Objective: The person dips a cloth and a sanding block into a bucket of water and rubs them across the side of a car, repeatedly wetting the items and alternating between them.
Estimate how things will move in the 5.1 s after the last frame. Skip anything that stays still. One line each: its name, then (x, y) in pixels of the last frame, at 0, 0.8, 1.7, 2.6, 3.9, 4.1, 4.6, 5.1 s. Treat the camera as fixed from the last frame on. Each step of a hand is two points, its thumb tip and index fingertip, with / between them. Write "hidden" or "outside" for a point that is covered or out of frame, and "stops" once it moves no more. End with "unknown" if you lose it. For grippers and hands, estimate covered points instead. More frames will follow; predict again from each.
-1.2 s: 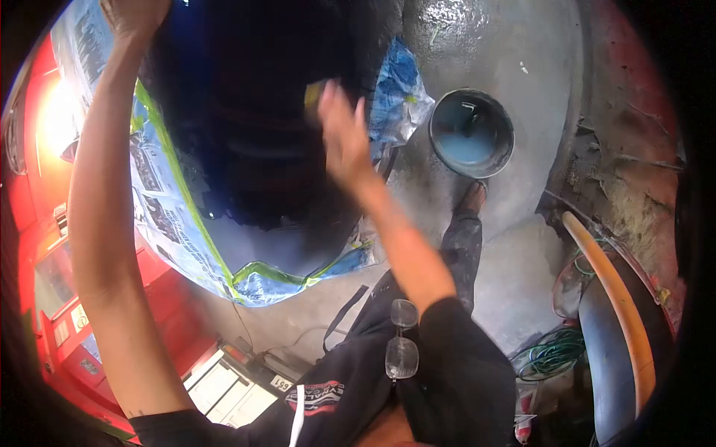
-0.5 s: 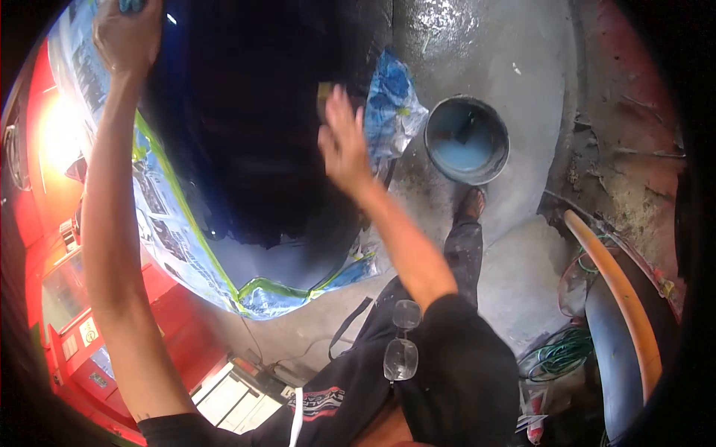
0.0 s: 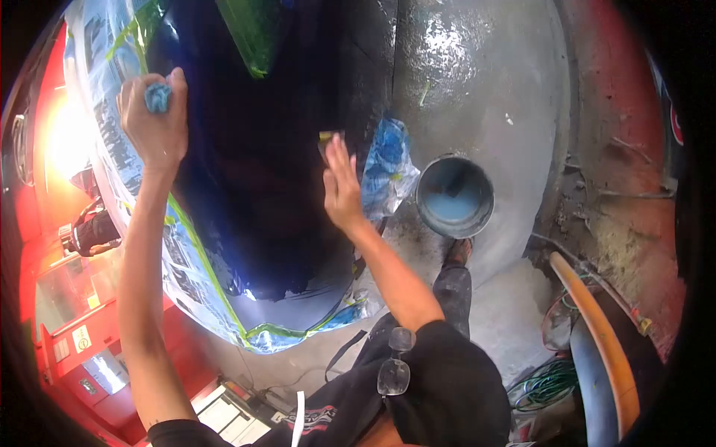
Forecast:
yellow sanding block with dark sandpaper: (328, 146) (286, 117) (293, 29) (260, 150) (256, 142) (265, 240) (279, 253) (263, 221)
right hand: (326, 158)/(328, 132) (282, 148)/(289, 103) (276, 70)/(291, 35) (245, 170)/(253, 125) (255, 192)/(260, 153) (266, 257)/(260, 226) (281, 264)/(274, 231) (270, 249)/(262, 219)

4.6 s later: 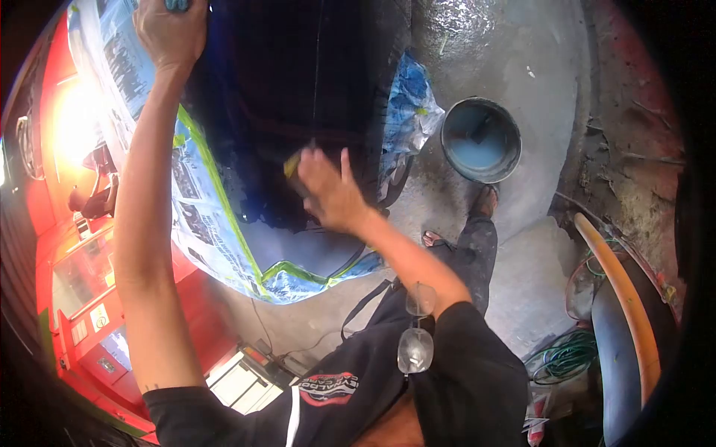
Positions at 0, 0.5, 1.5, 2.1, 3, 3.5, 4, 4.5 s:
yellow sanding block with dark sandpaper: (300, 171) (283, 131) (276, 185) (315, 36) (341, 37) outside (413, 159) (482, 129)
light blue cloth: (177, 4) (177, 10) hidden hidden (178, 0) (178, 2) (275, 16) (478, 147)
left hand: outside outside outside outside outside outside (310, 1)/outside (483, 157)/(475, 144)
right hand: (302, 187)/(295, 144) (290, 166)/(282, 125) (269, 210)/(277, 165) (300, 77)/(315, 38) (323, 65)/(350, 32) outside (425, 173)/(420, 149) (480, 136)/(484, 120)

